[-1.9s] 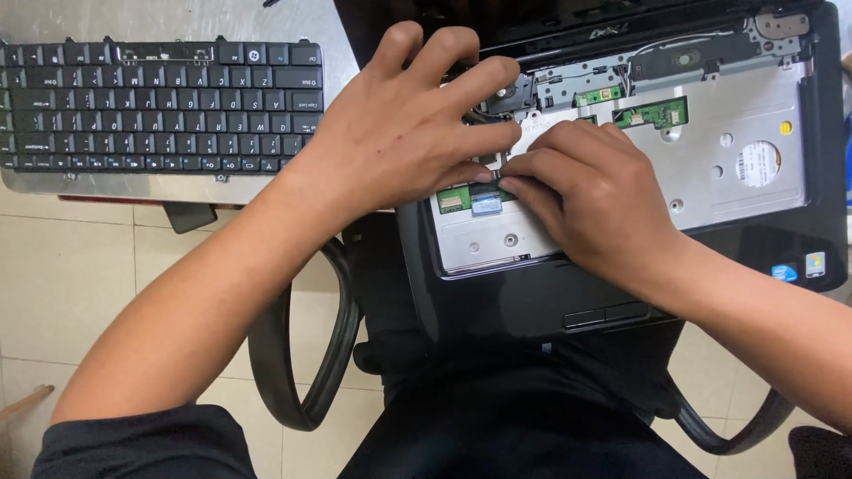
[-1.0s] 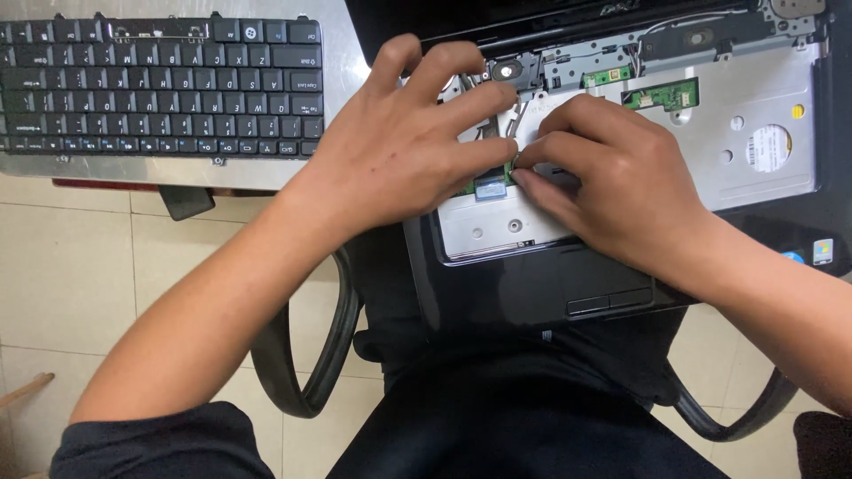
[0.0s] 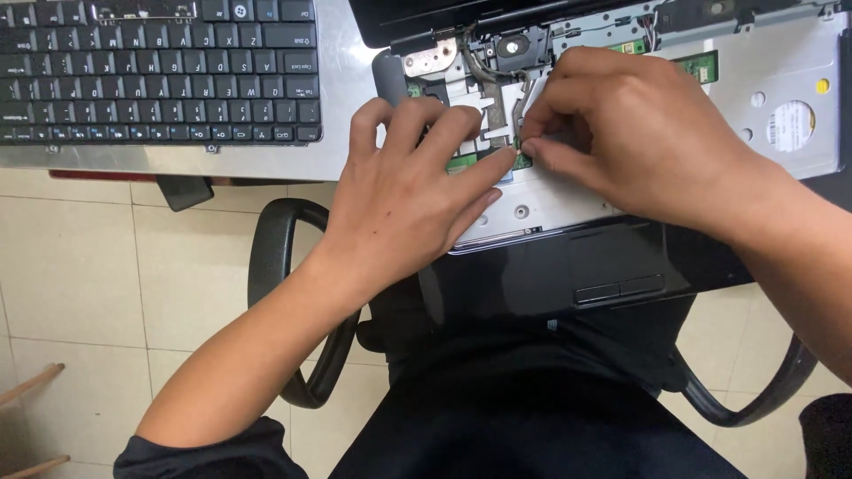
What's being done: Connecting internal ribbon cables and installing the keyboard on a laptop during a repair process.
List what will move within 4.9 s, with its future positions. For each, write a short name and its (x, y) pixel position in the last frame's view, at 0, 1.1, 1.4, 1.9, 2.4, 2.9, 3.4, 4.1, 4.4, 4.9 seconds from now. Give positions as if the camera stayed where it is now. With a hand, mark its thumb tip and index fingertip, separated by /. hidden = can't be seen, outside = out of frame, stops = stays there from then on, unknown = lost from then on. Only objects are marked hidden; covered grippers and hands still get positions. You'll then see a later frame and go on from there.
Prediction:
left hand: (485, 184)/(494, 156) (492, 188)/(505, 143) (524, 175)/(504, 144) (523, 166)/(510, 140) (522, 164)/(509, 141) (518, 175)/(491, 149) (515, 176)/(483, 162) (510, 172)/(479, 158) (506, 174)/(506, 149) (508, 175)/(507, 147)
right hand: (534, 144)/(538, 137) (541, 160)/(534, 137) (555, 159)/(569, 134) (560, 157)/(568, 135) (550, 156)/(546, 130) (530, 135)/(528, 132) (524, 137)/(542, 129) (523, 143)/(517, 135) (537, 148)/(529, 128) (545, 155)/(528, 128)

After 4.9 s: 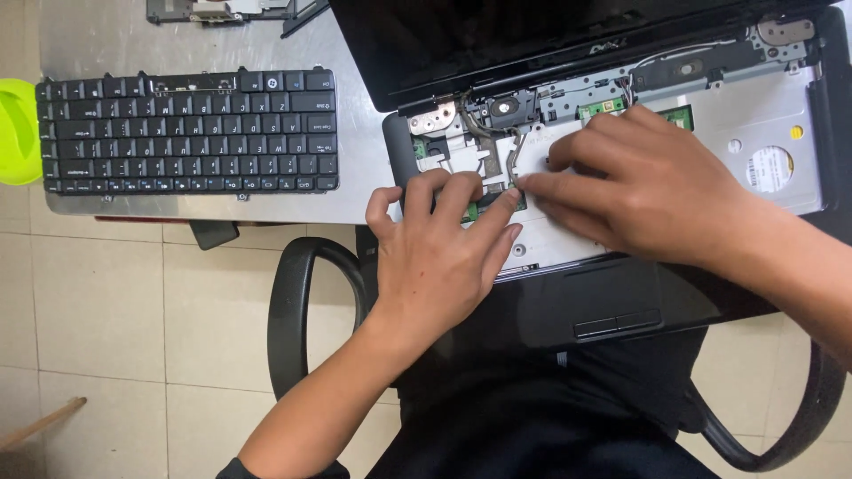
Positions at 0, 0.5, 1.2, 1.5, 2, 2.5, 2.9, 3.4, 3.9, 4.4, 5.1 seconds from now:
left hand: (509, 220)/(507, 195) (513, 229)/(505, 179) (491, 167)/(480, 127) (495, 174)/(485, 133) (554, 230)/(573, 145) (609, 242)/(628, 119) (616, 228)/(633, 108) (584, 231)/(615, 104) (445, 214)/(424, 174) (409, 247)/(392, 220) (595, 174)/(577, 124)
right hand: (542, 202)/(526, 178) (538, 171)/(514, 125) (521, 159)/(515, 132) (522, 169)/(512, 132) (635, 189)/(640, 140) (687, 198)/(702, 126) (658, 182)/(665, 102) (693, 159)/(699, 83) (639, 194)/(637, 140) (658, 150)/(664, 97) outside

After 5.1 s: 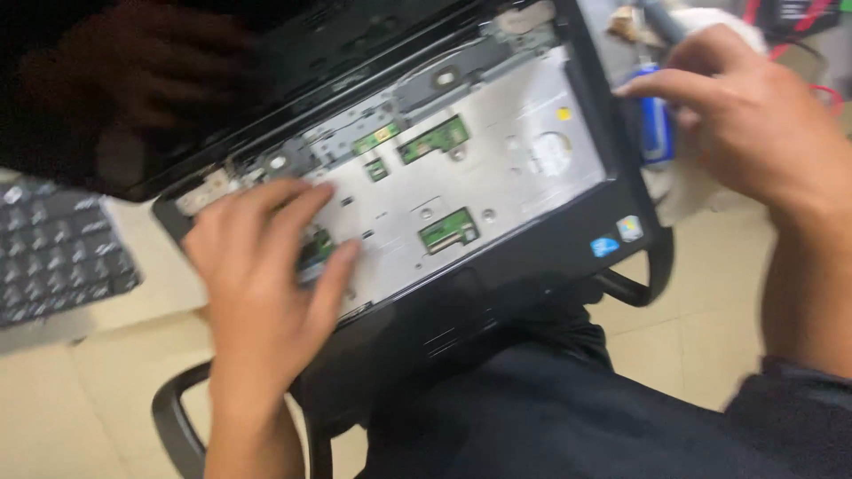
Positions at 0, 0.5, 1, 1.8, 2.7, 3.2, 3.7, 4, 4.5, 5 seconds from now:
blue-handled screwdriver: (651, 106) (580, 77) (472, 31) (459, 41) (453, 52) (457, 50) (448, 58) (462, 48) (447, 55) (458, 55)
left hand: (357, 241)/(328, 192) (367, 251)/(329, 190) (373, 248)/(350, 195) (374, 241)/(355, 192) (372, 246)/(344, 192) (369, 234)/(331, 177) (368, 227)/(324, 174) (368, 228)/(323, 172) (368, 226)/(329, 174) (363, 224)/(341, 178)

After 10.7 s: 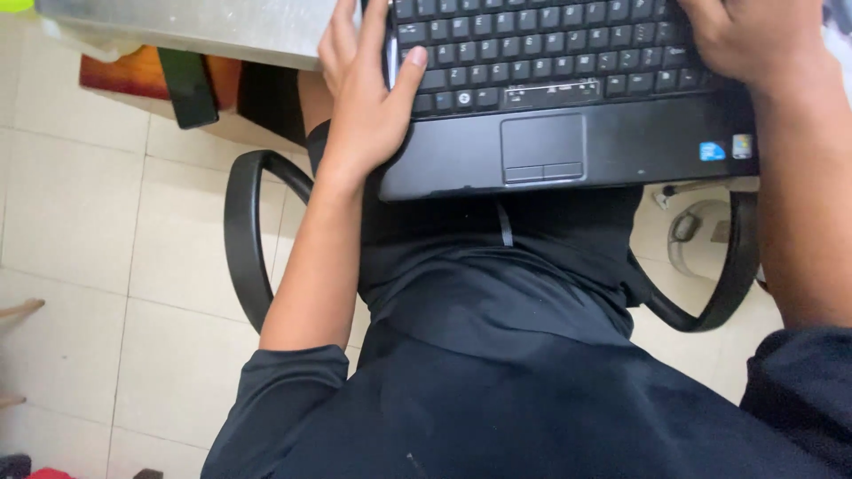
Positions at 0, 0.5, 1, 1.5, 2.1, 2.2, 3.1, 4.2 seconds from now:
black laptop keyboard: (559, 43) (571, 34) outside outside outside outside (537, 39) (511, 45)
left hand: (417, 54)/outside (401, 31)/(397, 42) outside outside outside outside (507, 95)/(472, 41) (560, 160)/(540, 102)

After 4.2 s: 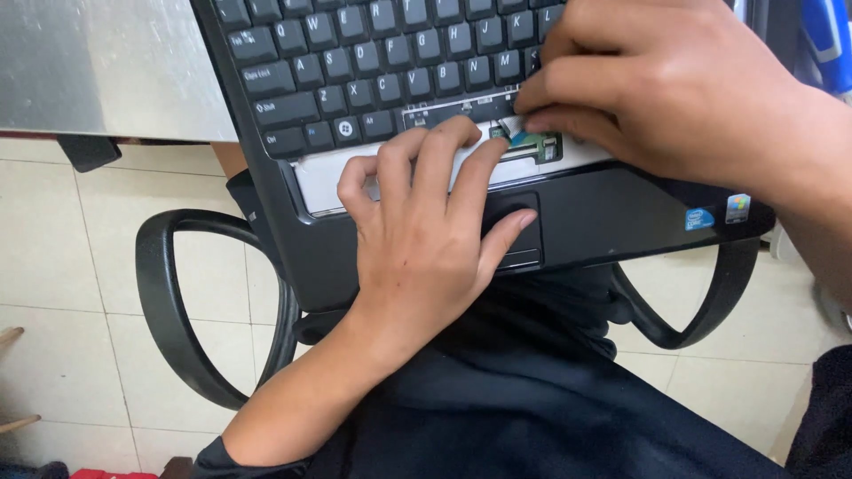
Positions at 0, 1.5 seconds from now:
black laptop keyboard: (446, 56) (474, 23)
left hand: (527, 208)/(490, 146) (525, 184)/(487, 154)
right hand: (524, 110)/(535, 98) (520, 135)/(527, 121)

